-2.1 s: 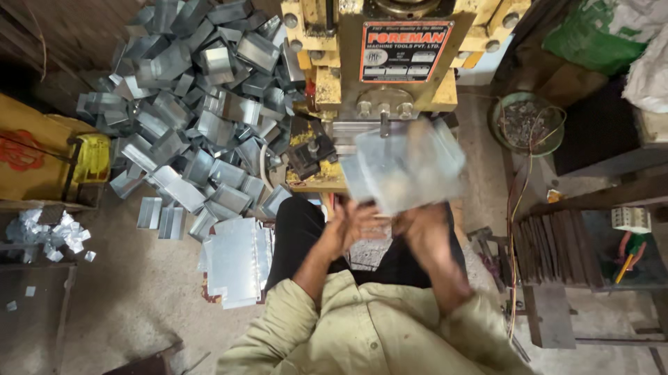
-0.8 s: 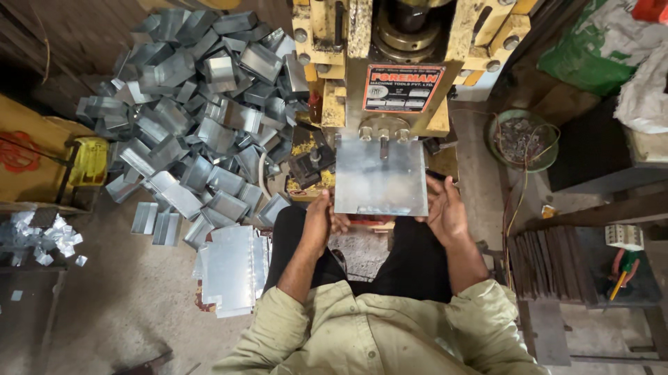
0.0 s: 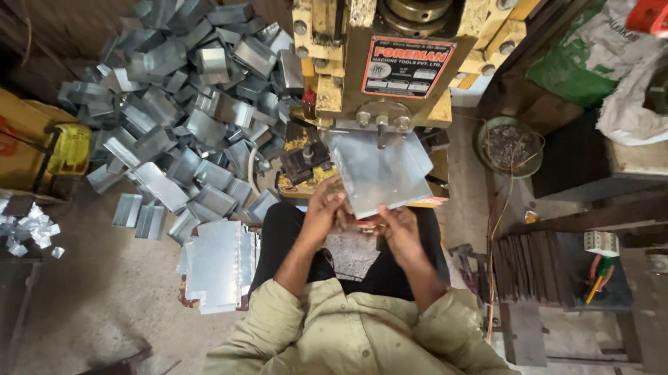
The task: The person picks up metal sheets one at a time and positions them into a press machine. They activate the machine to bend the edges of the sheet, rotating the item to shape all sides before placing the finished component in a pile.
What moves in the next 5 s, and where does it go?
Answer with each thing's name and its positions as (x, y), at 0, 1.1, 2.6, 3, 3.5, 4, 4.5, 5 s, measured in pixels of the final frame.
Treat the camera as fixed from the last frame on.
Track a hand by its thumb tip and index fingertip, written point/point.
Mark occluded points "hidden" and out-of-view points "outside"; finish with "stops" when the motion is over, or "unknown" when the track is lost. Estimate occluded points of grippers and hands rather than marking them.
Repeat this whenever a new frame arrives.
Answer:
galvanized metal sheet: (380, 171) (371, 170) (371, 156) (376, 155) (375, 187) (273, 240) hidden hidden
left hand: (343, 193)/(341, 174) (359, 229)/(363, 227) (338, 182)/(326, 156) (352, 179)/(332, 144) (309, 200)/(318, 212) (244, 256)/(250, 269) (156, 152)/(161, 135) (241, 281)/(197, 269)
right hand: (382, 207)/(379, 201) (378, 202)/(372, 206) (387, 182)/(411, 161) (390, 172)/(416, 152) (402, 199)/(422, 184) (306, 242)/(302, 218) (328, 232)/(323, 225) (328, 243)/(324, 238)

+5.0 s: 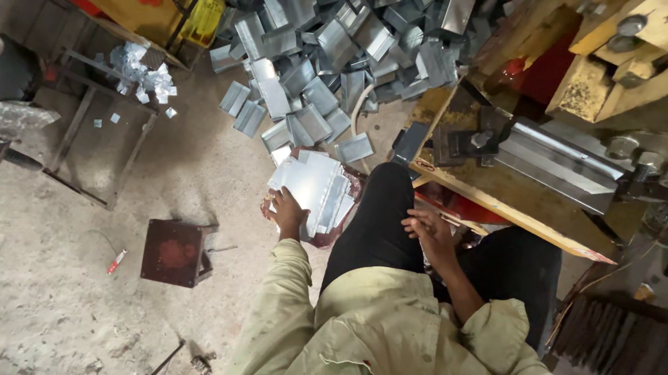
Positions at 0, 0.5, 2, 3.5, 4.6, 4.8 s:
galvanized metal sheet: (307, 191) (304, 194) (425, 196) (538, 181) (516, 182) (511, 185)
left hand: (312, 210)/(279, 182) (347, 211)/(320, 177) (358, 173)/(364, 164) (420, 155)/(429, 184) (433, 161)/(439, 165) (427, 182)/(424, 191)
right hand: (414, 220)/(410, 212) (421, 223)/(417, 217) (452, 261)/(457, 227) (581, 231)/(558, 205) (521, 223)/(509, 213) (530, 231)/(491, 219)

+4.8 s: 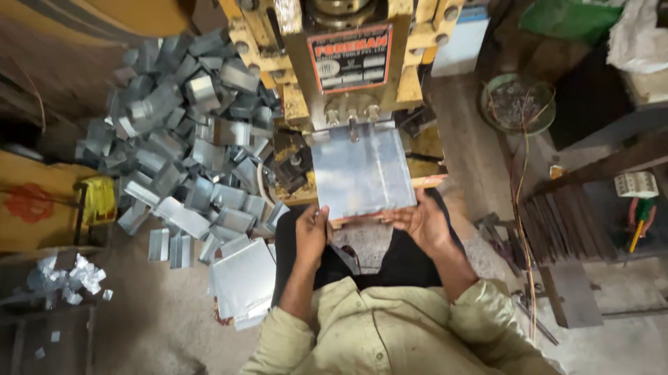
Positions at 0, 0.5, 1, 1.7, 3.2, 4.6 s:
galvanized metal sheet: (362, 172) (365, 165) (365, 162) (364, 159) (369, 173) (370, 147)
left hand: (325, 208)/(331, 215) (316, 194)/(330, 206) (302, 190)/(337, 188) (338, 193)/(336, 174) (358, 194)/(349, 214) (345, 178)/(313, 156)
right hand: (422, 190)/(395, 201) (440, 167)/(402, 177) (428, 149)/(397, 156) (381, 189)/(374, 194) (424, 168)/(397, 173) (385, 171)/(418, 139)

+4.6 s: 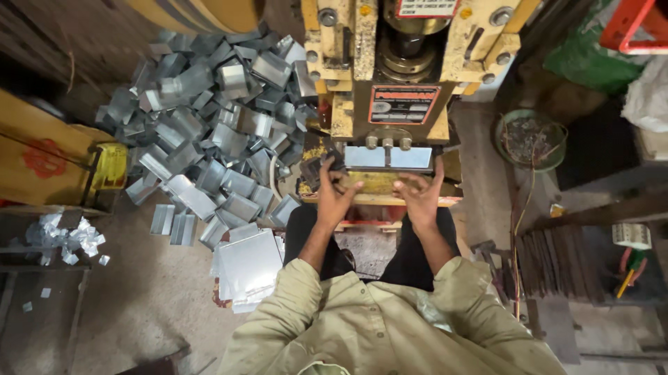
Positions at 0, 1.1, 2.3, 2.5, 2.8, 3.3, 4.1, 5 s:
galvanized metal sheet: (388, 158) (272, 232) hidden hidden hidden (228, 55) stops
galvanized metal sheet: (250, 265) (250, 265) (246, 264) (235, 259) (223, 239) (371, 207) (384, 187) (390, 173)
left hand: (360, 184)/(332, 158) (265, 258)/(264, 260) (280, 258)/(261, 236) (238, 254)/(216, 249) (192, 258)/(202, 246) (340, 214)/(342, 200) (343, 206)/(351, 209) (316, 194)/(345, 195)
right hand: (399, 183)/(435, 158) (342, 253)/(333, 244) (376, 248)/(370, 247) (367, 249)/(361, 249) (369, 249)/(362, 246) (411, 241)/(405, 225) (423, 215)/(430, 191) (455, 180)/(428, 180)

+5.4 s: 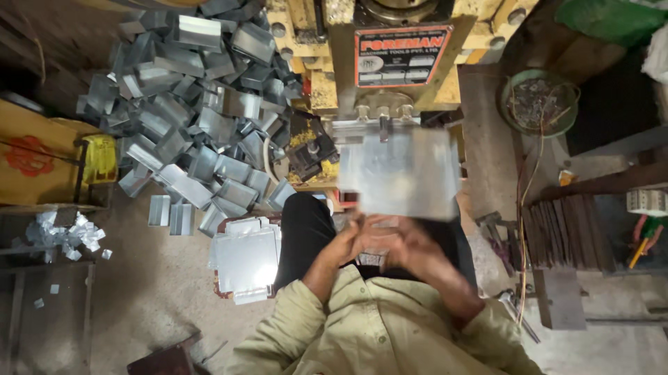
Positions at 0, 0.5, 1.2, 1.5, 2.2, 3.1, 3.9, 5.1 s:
galvanized metal sheet: (399, 173) (392, 177) (381, 163) (385, 154) (383, 152) (380, 143) (376, 162) (383, 140)
left hand: (354, 220)/(379, 200) (353, 196)/(357, 202) (326, 180)/(342, 196) (313, 182)/(347, 183) (350, 185)/(347, 166) (382, 159)/(388, 177) (329, 193)/(338, 165) (357, 167)/(332, 133)
right hand: (403, 247)/(386, 228) (440, 188)/(423, 199) (457, 170)/(416, 176) (451, 151)/(420, 156) (390, 184)/(378, 188) (433, 177)/(402, 183) (421, 176)/(433, 168) (406, 158)/(425, 131)

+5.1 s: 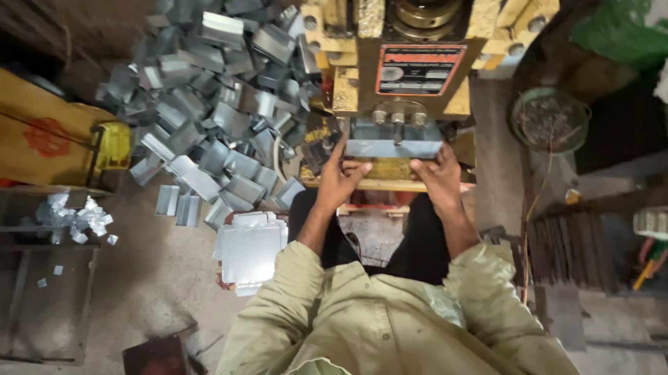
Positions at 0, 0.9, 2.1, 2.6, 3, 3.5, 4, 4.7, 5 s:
galvanized metal sheet: (395, 143) (268, 213) hidden hidden hidden hidden hidden hidden hidden
galvanized metal sheet: (252, 254) (252, 254) (265, 252) (265, 257) (235, 211) (369, 211) (394, 185) (395, 166) (405, 158)
left hand: (367, 167)/(345, 133) (259, 233)/(263, 238) (265, 267)/(226, 255) (243, 261)/(220, 256) (238, 243)/(239, 231) (333, 217)/(326, 235) (353, 215)/(356, 210) (337, 186)/(357, 195) (326, 185)/(355, 185)
right hand: (416, 162)/(437, 137) (336, 240)/(329, 230) (362, 242)/(358, 238) (363, 237)/(358, 233) (367, 223)/(359, 222) (429, 226)/(424, 209) (434, 229)/(440, 212) (467, 188)/(441, 176) (481, 186)/(455, 170)

